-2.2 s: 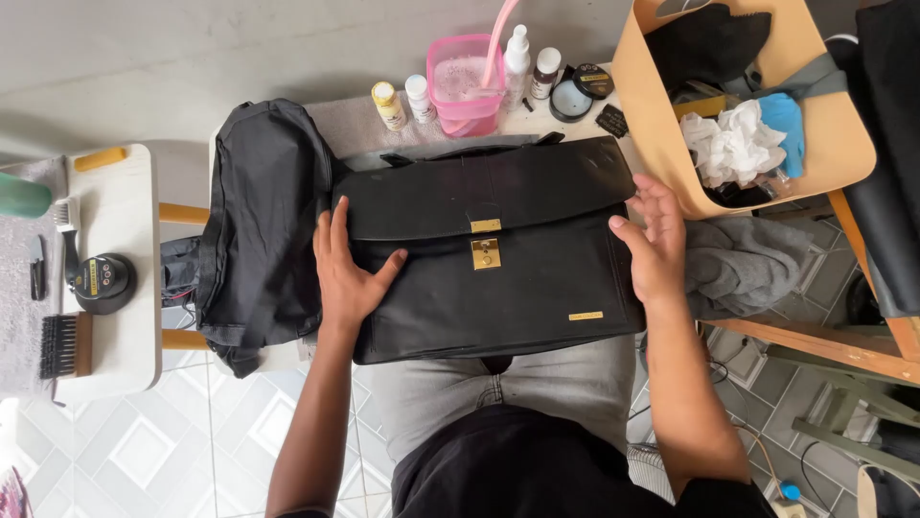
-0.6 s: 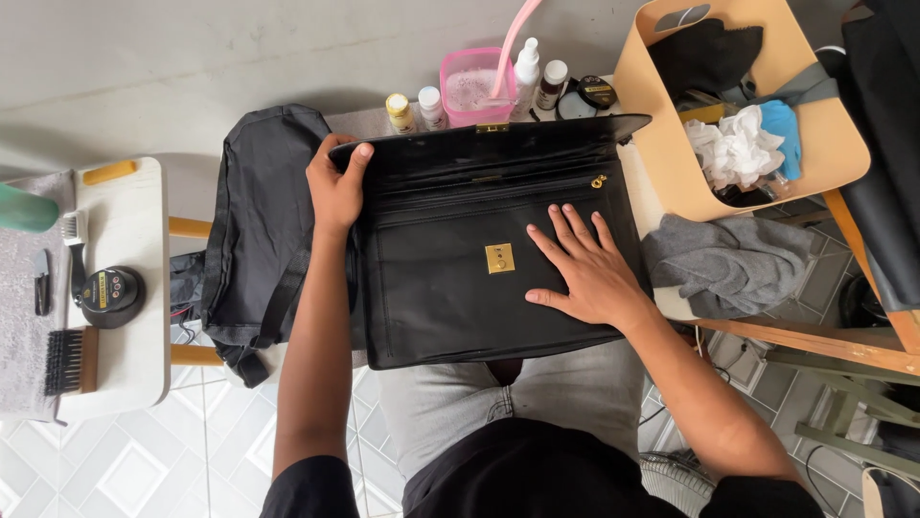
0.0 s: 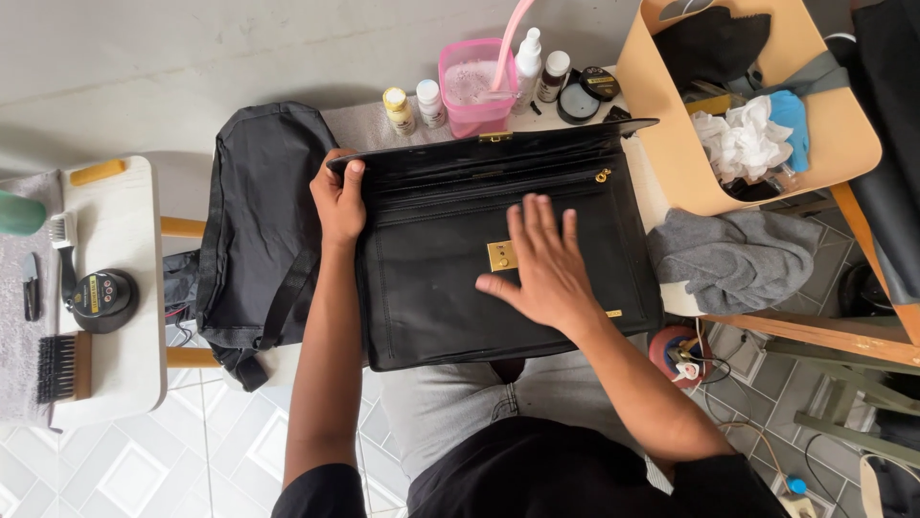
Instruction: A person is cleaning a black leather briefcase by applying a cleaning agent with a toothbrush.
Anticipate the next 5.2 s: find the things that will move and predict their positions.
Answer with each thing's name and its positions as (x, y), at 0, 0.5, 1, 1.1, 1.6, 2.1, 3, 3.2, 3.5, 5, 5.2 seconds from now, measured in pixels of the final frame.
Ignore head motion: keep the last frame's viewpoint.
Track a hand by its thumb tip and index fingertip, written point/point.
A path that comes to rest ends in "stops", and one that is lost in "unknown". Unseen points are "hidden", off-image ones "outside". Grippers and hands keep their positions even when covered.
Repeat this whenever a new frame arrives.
white and grey toothbrush: (494, 96) (494, 96) (494, 96) (495, 93) (496, 73) (497, 54) (540, 73) (544, 72) (487, 215) (433, 234) (426, 245)
left hand: (361, 158)/(369, 167) (364, 166)/(371, 169) (368, 194)/(371, 169) (364, 191)/(367, 171) (365, 182)/(370, 167) (357, 176)/(371, 165) (339, 163)/(361, 162) (338, 157)/(355, 153) (341, 156)/(350, 148) (348, 156)/(355, 160) (346, 154)/(354, 158)
right hand: (479, 282)/(514, 210) (489, 333)/(488, 259) (537, 139)/(540, 112) (507, 89)/(515, 64) (481, 83)/(510, 83) (524, 64)/(539, 81) (549, 78)/(556, 92) (576, 106)/(567, 110) (515, 235)/(497, 216) (458, 245)/(439, 238) (450, 257)/(432, 250)

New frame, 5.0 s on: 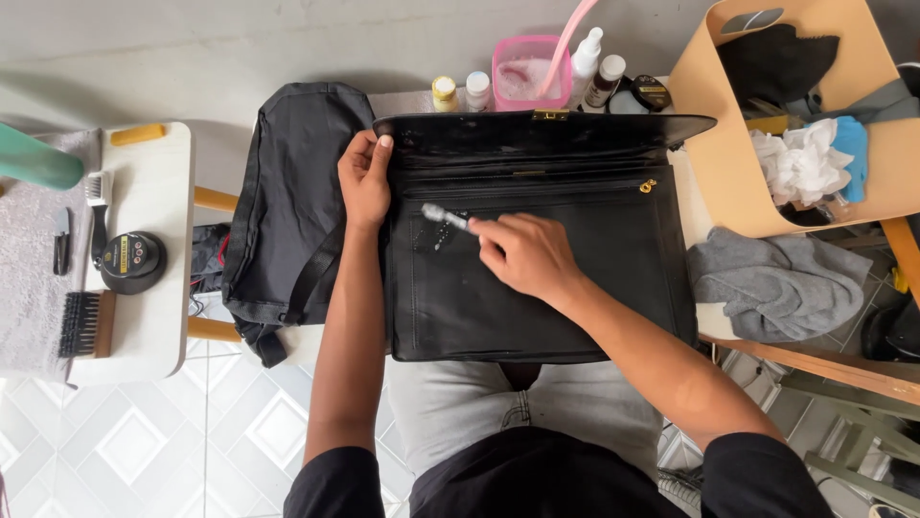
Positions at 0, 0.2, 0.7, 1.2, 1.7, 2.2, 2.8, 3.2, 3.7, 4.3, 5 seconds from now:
black leather briefcase: (536, 245) (535, 243) (533, 241) (535, 240) (526, 245) (519, 285) (529, 248) stops
white and grey toothbrush: (466, 224) (457, 235) (467, 220) (474, 226) (475, 224) (463, 271) (461, 268) (465, 235) (450, 249) (449, 255) (456, 244)
left hand: (388, 138)/(395, 144) (386, 136)/(393, 142) (384, 135)/(388, 141) (383, 135)/(387, 141) (383, 139)/(389, 150) (379, 190)/(388, 203) (381, 139)/(391, 152) stops
right hand: (490, 238)/(470, 229) (480, 249)/(462, 240) (489, 233)/(473, 224) (498, 241)/(481, 235) (497, 242)/(487, 236) (487, 284)/(473, 278) (488, 273)/(474, 274) (490, 251)/(474, 248) (474, 263)/(465, 261) (476, 267)/(467, 264) (483, 256)/(470, 253)

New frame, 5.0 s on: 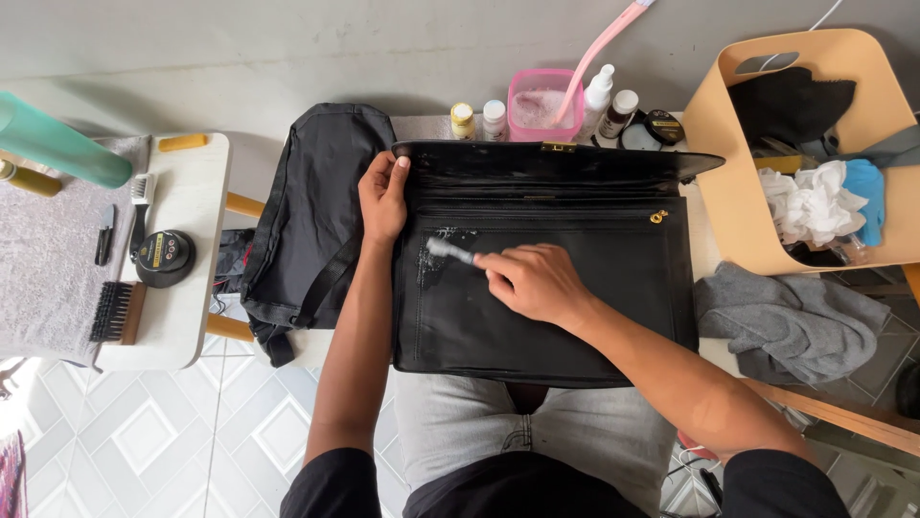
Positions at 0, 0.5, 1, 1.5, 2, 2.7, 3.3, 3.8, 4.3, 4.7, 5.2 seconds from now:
white and grey toothbrush: (470, 258) (459, 256) (475, 267) (489, 247) (464, 284) (455, 259) (466, 252) (457, 248) (485, 227) (497, 226) (497, 238)
right hand: (495, 270)/(482, 267) (482, 269)/(470, 266) (501, 274)/(492, 275) (515, 262)/(504, 259) (489, 292)/(478, 290) (479, 270)/(466, 266) (489, 267)/(479, 260) (479, 262)/(468, 256) (504, 243)/(498, 239) (516, 240)/(510, 238) (519, 251)/(512, 250)

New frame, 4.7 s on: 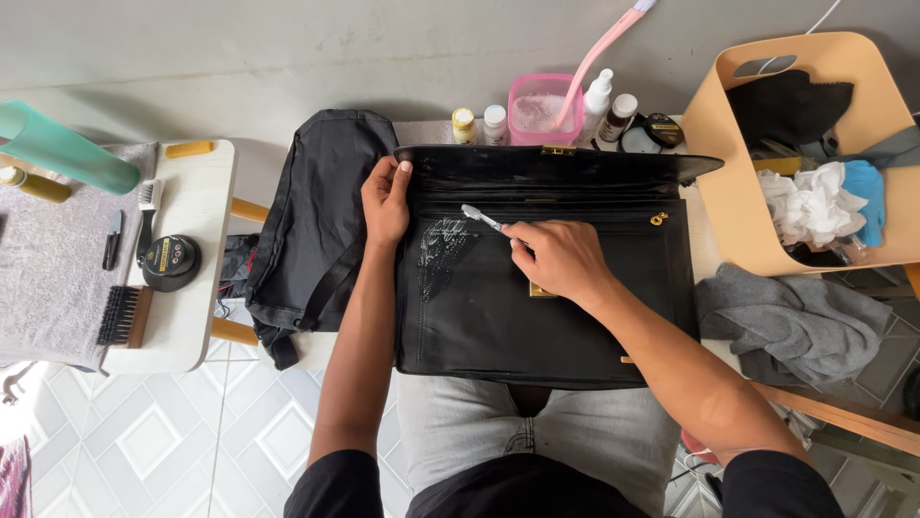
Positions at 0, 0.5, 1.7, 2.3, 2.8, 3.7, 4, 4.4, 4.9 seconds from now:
white and grey toothbrush: (499, 227) (499, 240) (495, 240) (502, 246) (512, 233) (480, 249) (501, 242) (507, 225) (508, 226)
right hand: (517, 242)/(512, 240) (520, 253)/(514, 251) (513, 255)/(513, 255) (524, 260)/(522, 261) (532, 246)/(531, 249) (499, 265)/(494, 262) (517, 261)/(510, 237) (530, 234)/(523, 217) (530, 231)/(531, 230)

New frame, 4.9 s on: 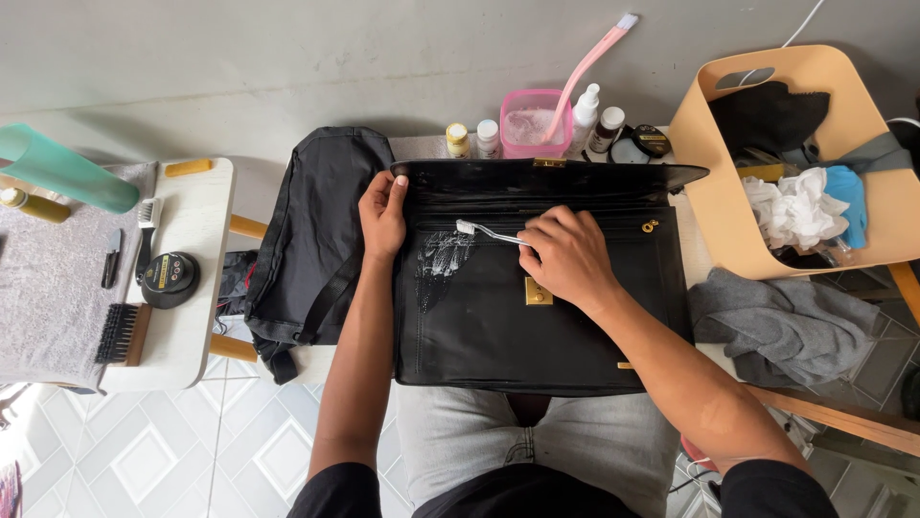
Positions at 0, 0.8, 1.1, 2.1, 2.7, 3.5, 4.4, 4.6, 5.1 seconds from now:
white and grey toothbrush: (502, 237) (508, 239) (503, 241) (504, 243) (482, 254) (473, 257) (483, 245) (481, 249) (462, 259)
right hand: (523, 242)/(524, 241) (531, 250)/(536, 254) (526, 245)/(533, 248) (528, 246)/(527, 253) (504, 260)/(505, 259) (495, 262)/(495, 263) (502, 253)/(500, 246) (501, 255)/(502, 256) (483, 262)/(485, 270)

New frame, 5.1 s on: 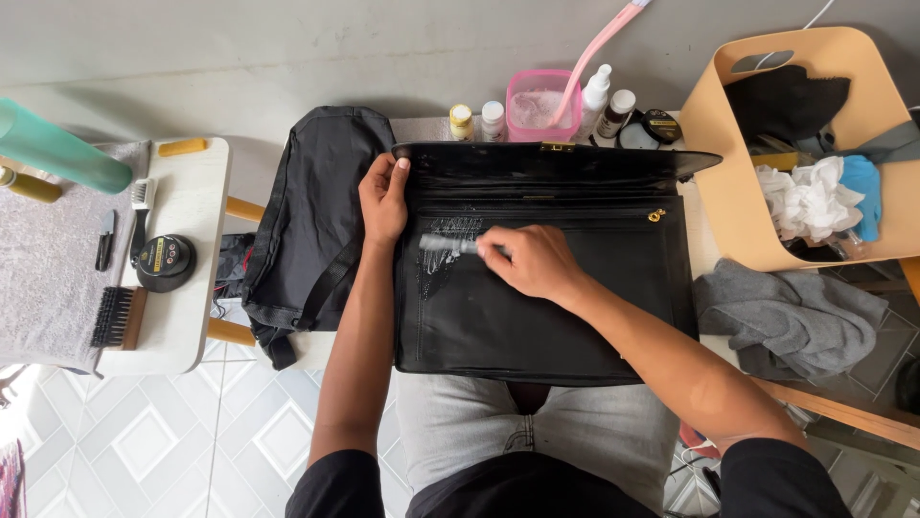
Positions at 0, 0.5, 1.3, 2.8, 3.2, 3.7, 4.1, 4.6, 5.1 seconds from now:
white and grey toothbrush: (464, 246) (457, 274) (474, 267) (515, 233) (517, 226) (504, 259) (499, 250) (581, 103) (536, 111)
left hand: (405, 159)/(413, 169) (405, 160)/(413, 171) (405, 161)/(412, 171) (404, 162)/(412, 170) (405, 163)/(413, 172) (404, 162)/(412, 171) (405, 162)/(414, 171) (406, 178)/(419, 167) (406, 185)/(421, 170)
right hand: (485, 249)/(487, 257) (478, 273)/(479, 274) (503, 263)/(502, 273) (540, 235)/(540, 245) (543, 230)/(540, 236) (531, 253)/(528, 258) (528, 247)/(525, 256) (613, 122)/(600, 108) (559, 118)/(564, 124)

